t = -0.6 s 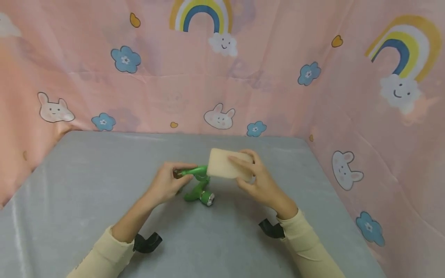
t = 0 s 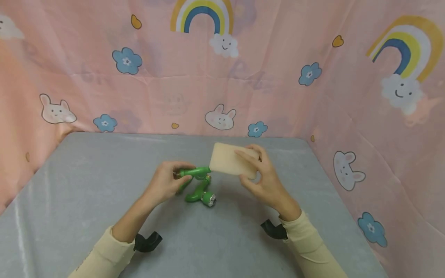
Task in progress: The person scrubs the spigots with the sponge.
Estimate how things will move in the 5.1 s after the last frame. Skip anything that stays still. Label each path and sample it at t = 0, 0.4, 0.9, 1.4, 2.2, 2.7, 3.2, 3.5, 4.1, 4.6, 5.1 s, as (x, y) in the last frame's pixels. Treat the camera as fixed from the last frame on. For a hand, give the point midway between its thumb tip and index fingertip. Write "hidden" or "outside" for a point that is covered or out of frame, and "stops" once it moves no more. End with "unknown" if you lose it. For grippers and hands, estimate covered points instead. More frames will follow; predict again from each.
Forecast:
cream sponge: (233, 160) (230, 164) (221, 168) (224, 165) (217, 166) (239, 155) (237, 155) (223, 162) (229, 156) (225, 162) (224, 162)
left hand: (201, 173) (199, 171) (201, 168) (199, 160) (203, 163) (201, 160) (207, 166) (204, 165) (199, 161) (192, 154) (196, 156)
right hand: (244, 164) (241, 167) (234, 169) (236, 167) (229, 170) (248, 160) (244, 159) (234, 167) (240, 160) (237, 165) (235, 166)

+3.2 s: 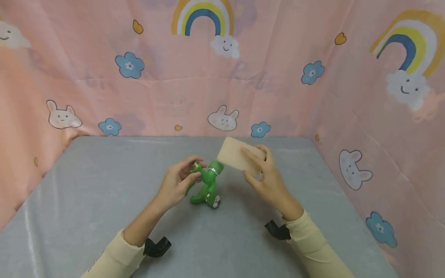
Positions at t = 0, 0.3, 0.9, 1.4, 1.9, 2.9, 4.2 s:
cream sponge: (240, 156) (227, 163) (232, 157) (228, 163) (227, 163) (228, 164) (226, 157)
green spigot: (207, 175) (206, 175) (204, 174) (196, 170) (202, 175) (196, 170) (200, 167)
left hand: (210, 167) (207, 167) (202, 162) (195, 155) (199, 158) (196, 155) (197, 158)
right hand: (248, 160) (237, 168) (243, 161) (240, 166) (238, 166) (239, 166) (237, 163)

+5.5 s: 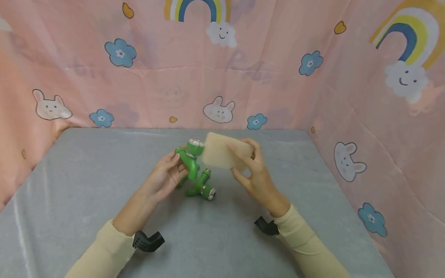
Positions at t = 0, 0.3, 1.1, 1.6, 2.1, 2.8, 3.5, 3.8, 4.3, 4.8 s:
cream sponge: (226, 151) (229, 146) (223, 156) (222, 157) (226, 155) (231, 160) (220, 158) (219, 156) (238, 148) (234, 148)
green spigot: (190, 160) (195, 162) (193, 157) (188, 153) (192, 159) (196, 166) (203, 185) (201, 181) (199, 168) (198, 169)
left hand: (191, 151) (191, 151) (186, 150) (181, 147) (195, 155) (200, 157) (211, 165) (214, 169) (209, 162) (209, 162)
right hand: (238, 156) (243, 149) (234, 161) (235, 159) (236, 159) (240, 159) (231, 165) (230, 165) (249, 153) (245, 153)

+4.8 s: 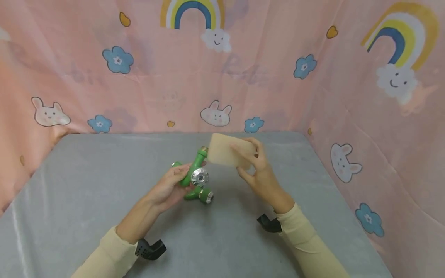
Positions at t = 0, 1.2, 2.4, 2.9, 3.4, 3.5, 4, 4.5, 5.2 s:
cream sponge: (230, 151) (224, 157) (218, 157) (220, 152) (223, 154) (223, 153) (223, 153) (233, 150) (240, 158)
green spigot: (195, 171) (193, 169) (194, 168) (185, 161) (180, 164) (184, 169) (183, 171) (167, 160) (146, 162)
left hand: (206, 165) (203, 168) (202, 170) (193, 161) (187, 159) (191, 164) (189, 165) (172, 155) (155, 156)
right hand: (241, 155) (234, 161) (229, 162) (234, 156) (234, 158) (233, 159) (233, 157) (242, 153) (248, 158)

